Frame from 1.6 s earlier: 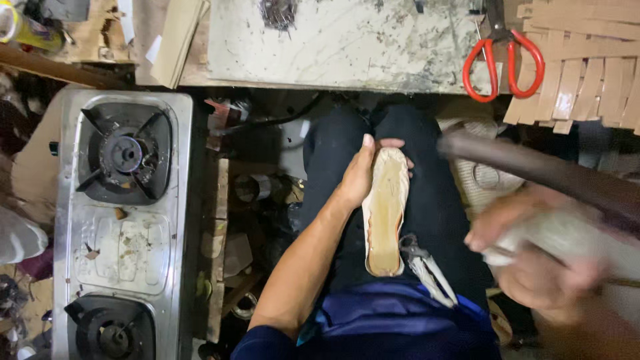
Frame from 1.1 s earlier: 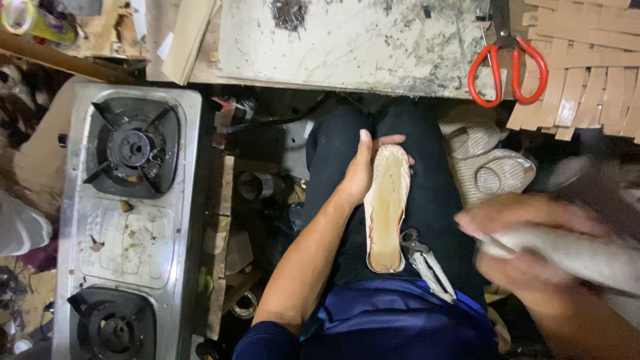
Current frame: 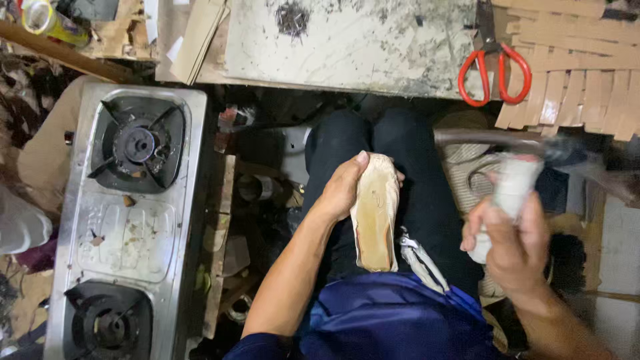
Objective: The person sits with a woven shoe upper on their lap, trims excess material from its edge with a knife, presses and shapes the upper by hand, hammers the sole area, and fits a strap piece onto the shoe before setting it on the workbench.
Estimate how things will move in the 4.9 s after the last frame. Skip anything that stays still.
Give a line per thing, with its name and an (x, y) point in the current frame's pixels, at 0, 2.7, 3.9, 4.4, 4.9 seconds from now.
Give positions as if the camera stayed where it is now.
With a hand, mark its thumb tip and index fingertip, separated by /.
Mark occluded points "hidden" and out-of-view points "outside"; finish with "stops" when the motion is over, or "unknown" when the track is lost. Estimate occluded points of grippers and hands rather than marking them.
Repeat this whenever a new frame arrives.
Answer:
cream woven shoe on a last: (376, 213) (342, 156) (368, 231) (378, 231) (399, 228)
hammer with white wrapped handle: (514, 188) (438, 71) stops
left hand: (365, 153)/(393, 167) (300, 99)/(329, 104) (321, 149)/(353, 149) (381, 255)/(379, 180) (393, 273)/(375, 175)
right hand: (488, 213)/(484, 193) (366, 177)/(370, 138) (390, 296)/(396, 286) (374, 234)/(382, 173) (416, 245)/(421, 207)

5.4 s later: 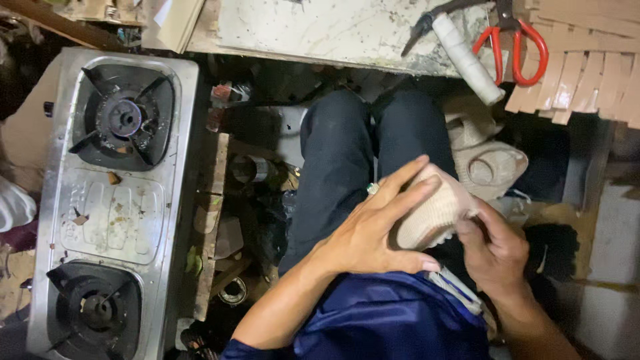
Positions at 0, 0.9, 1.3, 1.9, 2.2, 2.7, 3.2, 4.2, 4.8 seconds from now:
cream woven shoe on a last: (432, 210) (405, 213) (391, 202) (388, 211) (395, 217) (418, 237) (405, 227) (437, 203) (450, 186)
pincers with white wrapped handles: (455, 287) (455, 287) (455, 287) (438, 280) (501, 259) (471, 241) (446, 218) (485, 232) (496, 219)
left hand: (425, 260)/(426, 180) (422, 207)/(422, 145) (400, 175)/(393, 132) (390, 156)/(388, 145) (403, 190)/(398, 148) (431, 226)/(434, 178) (417, 207)/(419, 161) (415, 255)/(394, 178) (410, 248)/(400, 186)
right hand: (462, 220)/(469, 198) (433, 161)/(443, 158) (424, 249)/(434, 236) (438, 288)/(429, 258) (495, 263)/(463, 218) (468, 254)/(442, 234) (432, 223)/(431, 208) (465, 229)/(465, 227) (483, 212)/(477, 203)

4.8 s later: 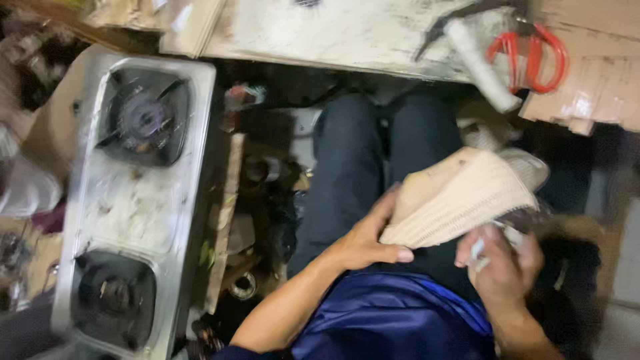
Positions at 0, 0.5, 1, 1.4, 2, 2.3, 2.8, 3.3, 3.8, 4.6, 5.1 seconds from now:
cream woven shoe on a last: (458, 198) (280, 99) (62, 42) (173, 114) (375, 130) (390, 147) (387, 148) (392, 146) (399, 146) stops
pincers with white wrapped handles: (502, 236) (430, 210) (426, 200) (419, 186) (396, 217) (387, 194) (385, 199) (388, 195) (407, 187) (429, 187) (431, 183)
left hand: (414, 259)/(406, 195) (290, 172)/(257, 130) (113, 90)/(29, 59) (188, 169)/(144, 136) (336, 151)/(337, 129) (346, 168)/(351, 148) (353, 186)/(356, 162) (367, 175)/(384, 150) (384, 171)/(402, 143) (382, 175)/(406, 140) (398, 169)/(410, 136)
right hand: (491, 227)/(485, 217) (432, 208)/(426, 198) (419, 193)/(422, 182) (404, 179)/(408, 171) (392, 219)/(388, 212) (385, 203)/(379, 190) (392, 215)/(387, 181) (394, 210)/(392, 182) (413, 202)/(414, 176) (430, 204)/(430, 175) (435, 202)/(439, 175)

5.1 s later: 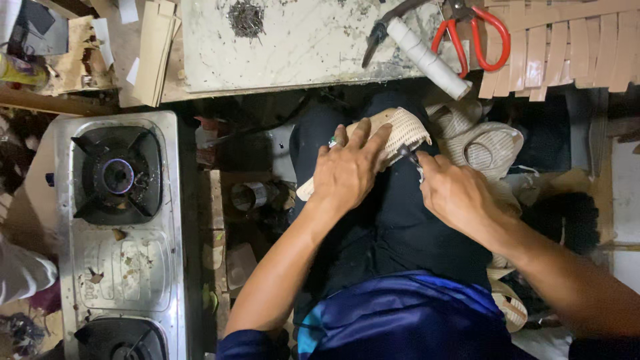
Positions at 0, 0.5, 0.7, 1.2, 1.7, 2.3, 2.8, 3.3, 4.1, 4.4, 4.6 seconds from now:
cream woven shoe on a last: (382, 140) (380, 141) (378, 138) (366, 143) (367, 138) (371, 140) (368, 142) (367, 142) (363, 142) (368, 130) (353, 126)
pincers with white wrapped handles: (417, 166) (424, 165) (433, 164) (397, 169) (407, 174) (374, 204) (377, 191) (380, 192) (401, 178) (385, 179) (380, 175)
left hand: (382, 160)/(386, 126) (380, 154)/(382, 120) (379, 156)/(380, 119) (343, 187)/(344, 137) (339, 182)/(340, 136) (350, 191)/(350, 148) (344, 191)/(346, 145) (350, 176)/(353, 144) (339, 183)/(345, 136) (364, 148)/(359, 124) (412, 111)/(403, 80)
right hand: (426, 183)/(424, 156) (414, 168)/(425, 160) (418, 165)/(422, 154) (403, 182)/(412, 175) (389, 177)/(400, 172) (382, 210)/(366, 200) (378, 200)/(374, 192) (388, 207)/(384, 195) (382, 181)/(384, 177) (379, 183)/(385, 179) (374, 180)/(378, 170)

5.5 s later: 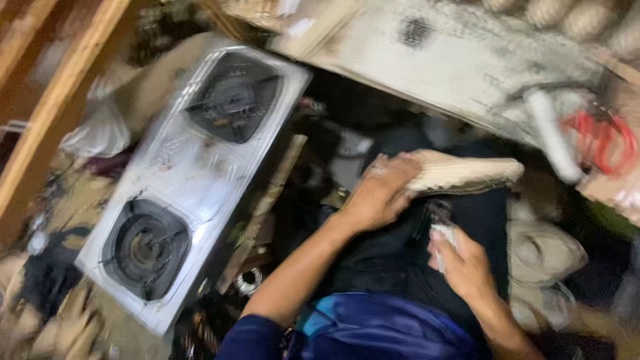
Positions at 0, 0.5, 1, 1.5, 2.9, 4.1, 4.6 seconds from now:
cream woven shoe on a last: (445, 173) (447, 187) (446, 190) (446, 192) (441, 177) (456, 187) (456, 186)
pincers with white wrapped handles: (442, 230) (425, 235) (429, 234) (404, 240) (450, 202) (429, 232) (461, 227)
left hand: (405, 196)/(416, 168) (403, 215)/(419, 190) (396, 215)/(416, 192) (391, 218)/(416, 192) (398, 206)/(417, 182) (425, 203)/(441, 179) (418, 207)/(445, 182)
right hand: (435, 236)/(432, 235) (425, 243)/(424, 232) (426, 244)/(433, 221) (404, 248)/(396, 239) (447, 207)/(445, 197) (423, 241)/(428, 225) (458, 237)/(465, 212)

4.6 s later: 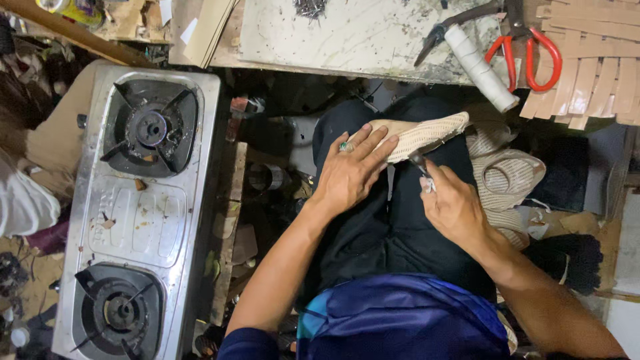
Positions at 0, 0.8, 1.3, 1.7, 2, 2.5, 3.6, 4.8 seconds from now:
cream woven shoe on a last: (408, 138) (416, 107) (415, 138) (415, 135) (404, 135) (417, 145) (405, 140) (462, 197)
pincers with white wrapped handles: (425, 177) (446, 142) (432, 168) (438, 153) (439, 147) (398, 209) (417, 177) (479, 147)
left hand: (378, 170)/(395, 137) (423, 121)/(429, 89) (402, 152)/(413, 115) (394, 153)/(402, 115) (358, 157)/(361, 130) (367, 188)/(378, 157) (356, 168)/(363, 143) (423, 253)/(417, 205)
right hand: (424, 187)/(425, 161) (436, 152)/(443, 142) (437, 176)/(447, 173) (432, 161)/(442, 161) (433, 156)/(441, 156) (399, 217)/(389, 203) (410, 178)/(413, 172) (462, 169)/(456, 163)

